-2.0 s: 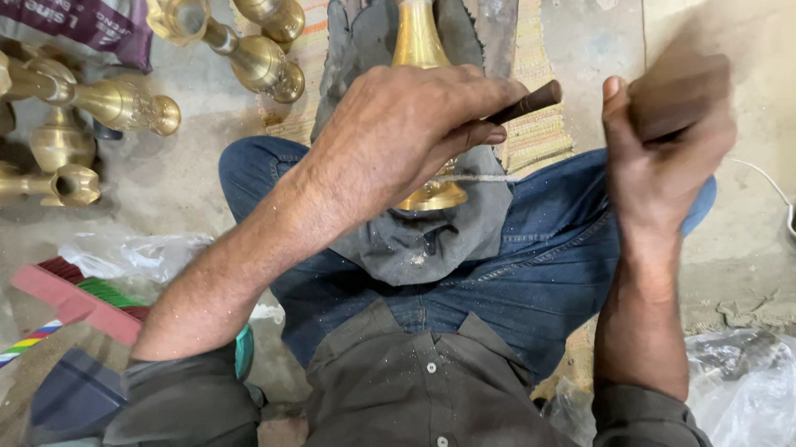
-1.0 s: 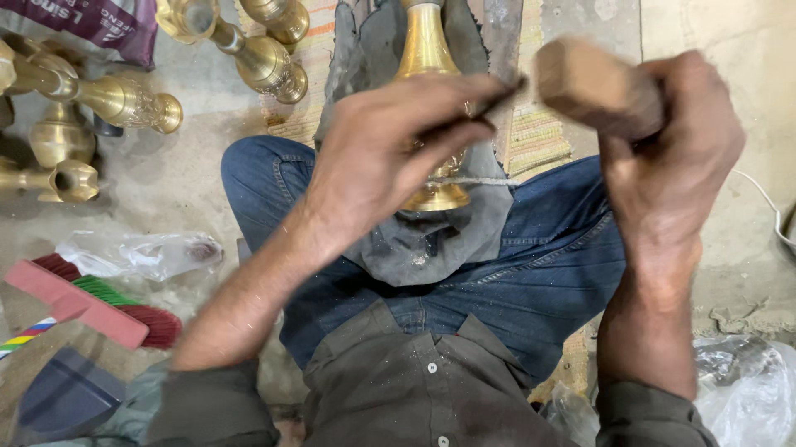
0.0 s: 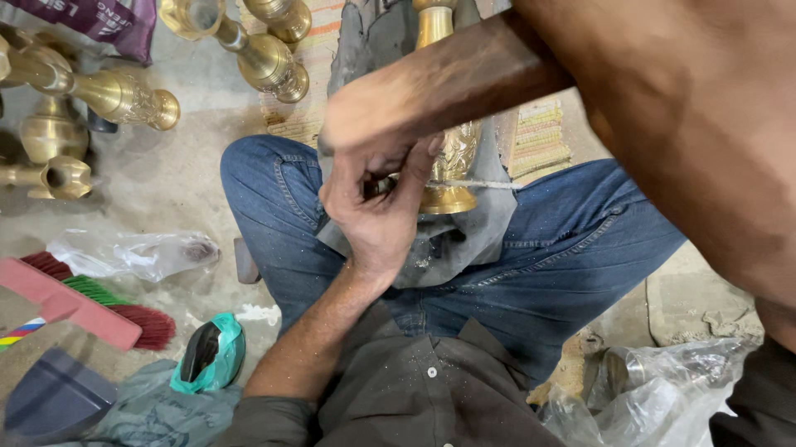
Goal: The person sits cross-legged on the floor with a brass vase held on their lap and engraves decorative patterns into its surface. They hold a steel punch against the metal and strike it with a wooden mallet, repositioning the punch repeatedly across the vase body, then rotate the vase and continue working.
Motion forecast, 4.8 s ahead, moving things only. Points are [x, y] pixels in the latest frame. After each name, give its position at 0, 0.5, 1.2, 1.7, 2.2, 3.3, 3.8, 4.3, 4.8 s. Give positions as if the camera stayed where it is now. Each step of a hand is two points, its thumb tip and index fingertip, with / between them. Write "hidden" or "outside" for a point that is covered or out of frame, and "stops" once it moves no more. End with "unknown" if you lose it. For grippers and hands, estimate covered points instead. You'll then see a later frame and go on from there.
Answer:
dark steel punch: [418, 122] [409, 137] hidden hidden hidden [475, 143] [492, 174] [479, 160] [494, 180]
wooden block mallet: [466, 77] [463, 48] [473, 109] [508, 97] [518, 82] [689, 95] [594, 179] [669, 179] [599, 187]
left hand: [429, 141]/[403, 150] [434, 147]/[403, 145] [429, 160]/[413, 143] [439, 159]/[423, 125] [439, 158]/[430, 128] [472, 169]/[492, 123] [464, 186]/[508, 153] [468, 181]/[495, 140] [465, 192]/[515, 162]
right hand: [563, 42]/[545, 13] [563, 55]/[538, 13] [594, 100]/[580, 79] [613, 83]/[598, 50] [602, 112]/[594, 86] [623, 101]/[655, 99] [620, 115]/[651, 112] [647, 126]/[684, 120] [634, 115]/[659, 129]

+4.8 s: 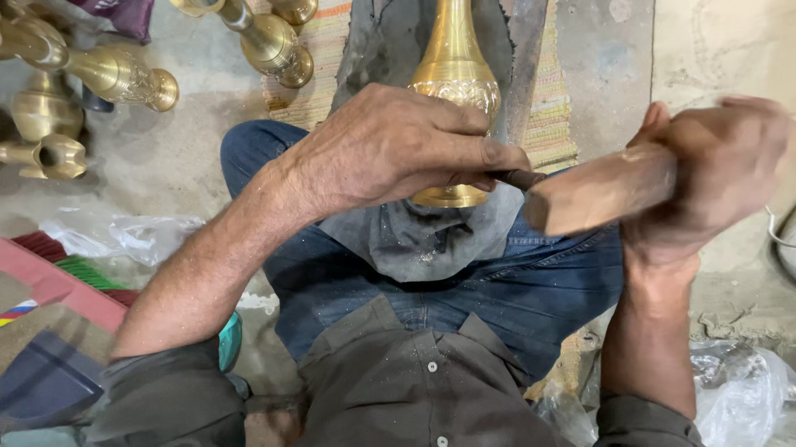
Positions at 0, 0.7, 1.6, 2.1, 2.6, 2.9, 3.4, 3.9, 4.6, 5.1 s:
dark steel punch: [504, 175] [489, 156] [499, 188] [357, 45] [388, 107] [409, 111] [482, 115] [513, 118] [523, 116] [515, 119]
wooden block mallet: [609, 186] [731, 179] [627, 198] outside [494, 39] [515, 29] [589, 21] [590, 95] [677, 99] [593, 115]
left hand: [473, 186]/[526, 157] [474, 177]/[503, 138] [465, 198]/[515, 167] [377, 65]/[368, 28] [405, 123]/[396, 106] [417, 129]/[401, 107] [486, 146]/[491, 100] [503, 152]/[527, 100] [511, 151]/[531, 99] [503, 153]/[524, 104]
right hand: [649, 113]/[675, 129] [658, 130]/[682, 114] [633, 93]/[659, 112] [558, 27]/outside [471, 131]/[494, 41] [497, 128]/[495, 19] [567, 69]/[612, 6] [570, 124]/[604, 85] [609, 127]/[629, 119] [603, 126]/[637, 114]

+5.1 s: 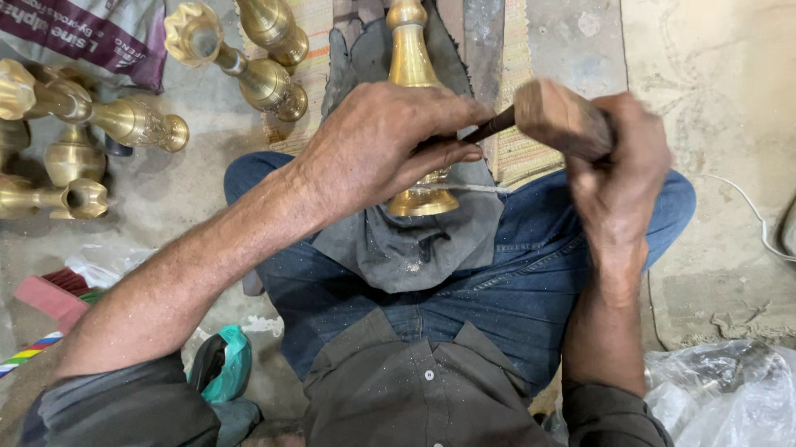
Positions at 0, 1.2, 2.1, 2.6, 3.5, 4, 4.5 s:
wooden block mallet: [567, 122] [570, 114] [598, 104] [679, 80] [577, 108] [578, 105] [617, 95]
right hand: [578, 132]/[608, 117] [587, 135]/[603, 129] [590, 119]/[610, 124] [597, 118]/[612, 116] [589, 125]/[609, 121] [598, 117]/[621, 113] [588, 117]/[619, 102]

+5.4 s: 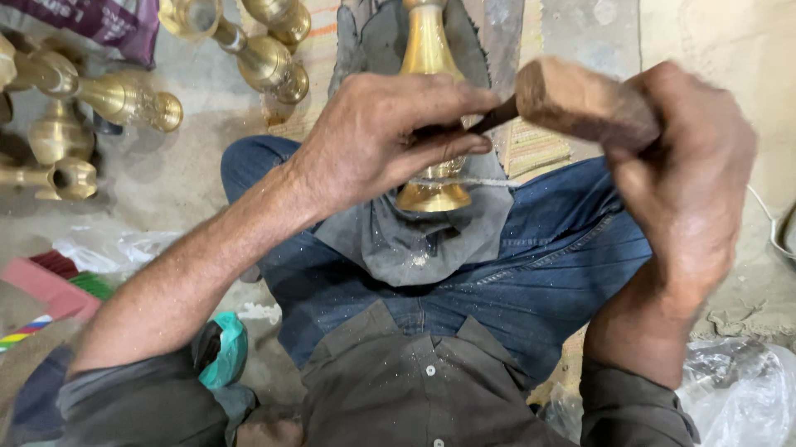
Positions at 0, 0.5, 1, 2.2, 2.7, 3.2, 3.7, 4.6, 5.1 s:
dark steel punch: [485, 122] [494, 112] [489, 115] [491, 106] [479, 107] [479, 97] [471, 99] [455, 100] [452, 89]
wooden block mallet: [592, 106] [599, 89] [609, 89] [664, 74] [588, 75] [680, 29] [666, 25] [559, 41] [657, 15]
left hand: [481, 153]/[496, 100] [484, 147]/[494, 99] [480, 149]/[494, 96] [484, 146]/[490, 92] [475, 142]/[478, 92] [472, 134]/[480, 84] [467, 134]/[470, 88] [458, 134]/[456, 91] [455, 125]/[452, 74]
right hand: [628, 132]/[644, 114] [603, 109]/[630, 111] [607, 117]/[631, 106] [611, 99]/[652, 100] [611, 95]/[638, 90] [630, 87]/[657, 53] [611, 73]/[616, 35] [599, 61]/[604, 45] [590, 44]/[606, 22]

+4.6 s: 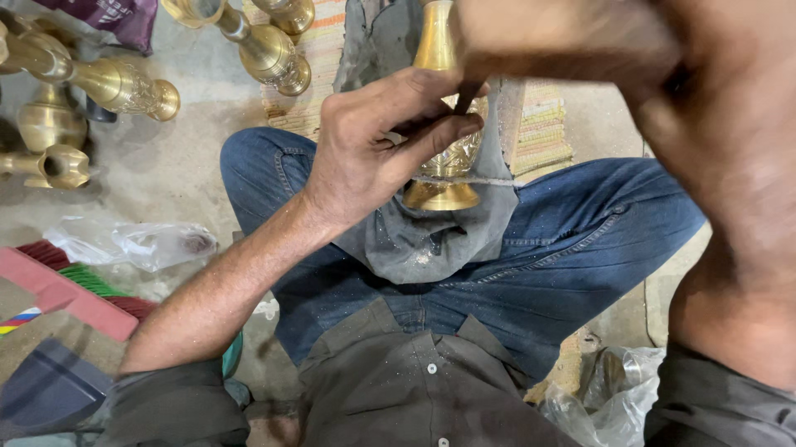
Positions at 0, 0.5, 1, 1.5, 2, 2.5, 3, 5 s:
dark steel punch: [464, 97] [461, 86] [457, 80] [452, 83] [448, 90] [441, 87] [438, 85] [420, 103]
wooden block mallet: [572, 40] [671, 17] [655, 11] [588, 19] [534, 26] [532, 23] [511, 15] hidden
left hand: [466, 131]/[466, 88] [464, 123]/[462, 70] [463, 120]/[459, 79] [460, 118]/[456, 76] [458, 120]/[443, 96] [457, 119]/[448, 81] [456, 118]/[448, 79] [438, 119]/[418, 101]
right hand: [612, 61]/[618, 45] [602, 44]/[620, 22] [600, 41]/[622, 24] [606, 42]/[628, 36] [610, 31]/[629, 39] [618, 17]/[635, 40] [618, 17]/[635, 38] unknown

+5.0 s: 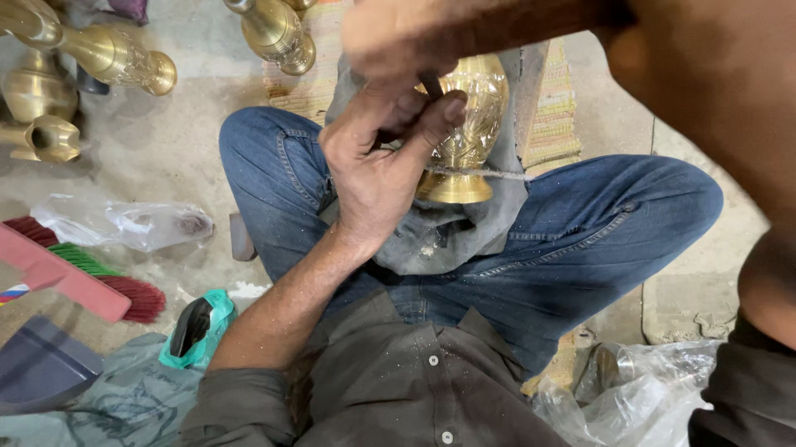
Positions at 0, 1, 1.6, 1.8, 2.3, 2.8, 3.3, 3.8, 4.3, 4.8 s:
dark steel punch: [433, 89] [380, 92] outside [421, 13] [442, 114] [447, 119] [453, 104] [462, 104] [471, 105] [471, 108]
wooden block mallet: hidden hidden [515, 40] [497, 45] [569, 27] [571, 56] [617, 39] [563, 76] [618, 5] [633, 18]
engraved brass vase: [465, 70] [465, 70] [460, 88] [456, 89] [457, 57] stops
left hand: [450, 107]/[432, 87] [408, 92]/[391, 85] [461, 20]/outside [447, 43]/[434, 9] [468, 130]/[449, 88] [468, 126]/[449, 106] [467, 124]/[449, 93] [481, 132]/[466, 106] [484, 126]/[467, 94] [483, 128]/[471, 94]

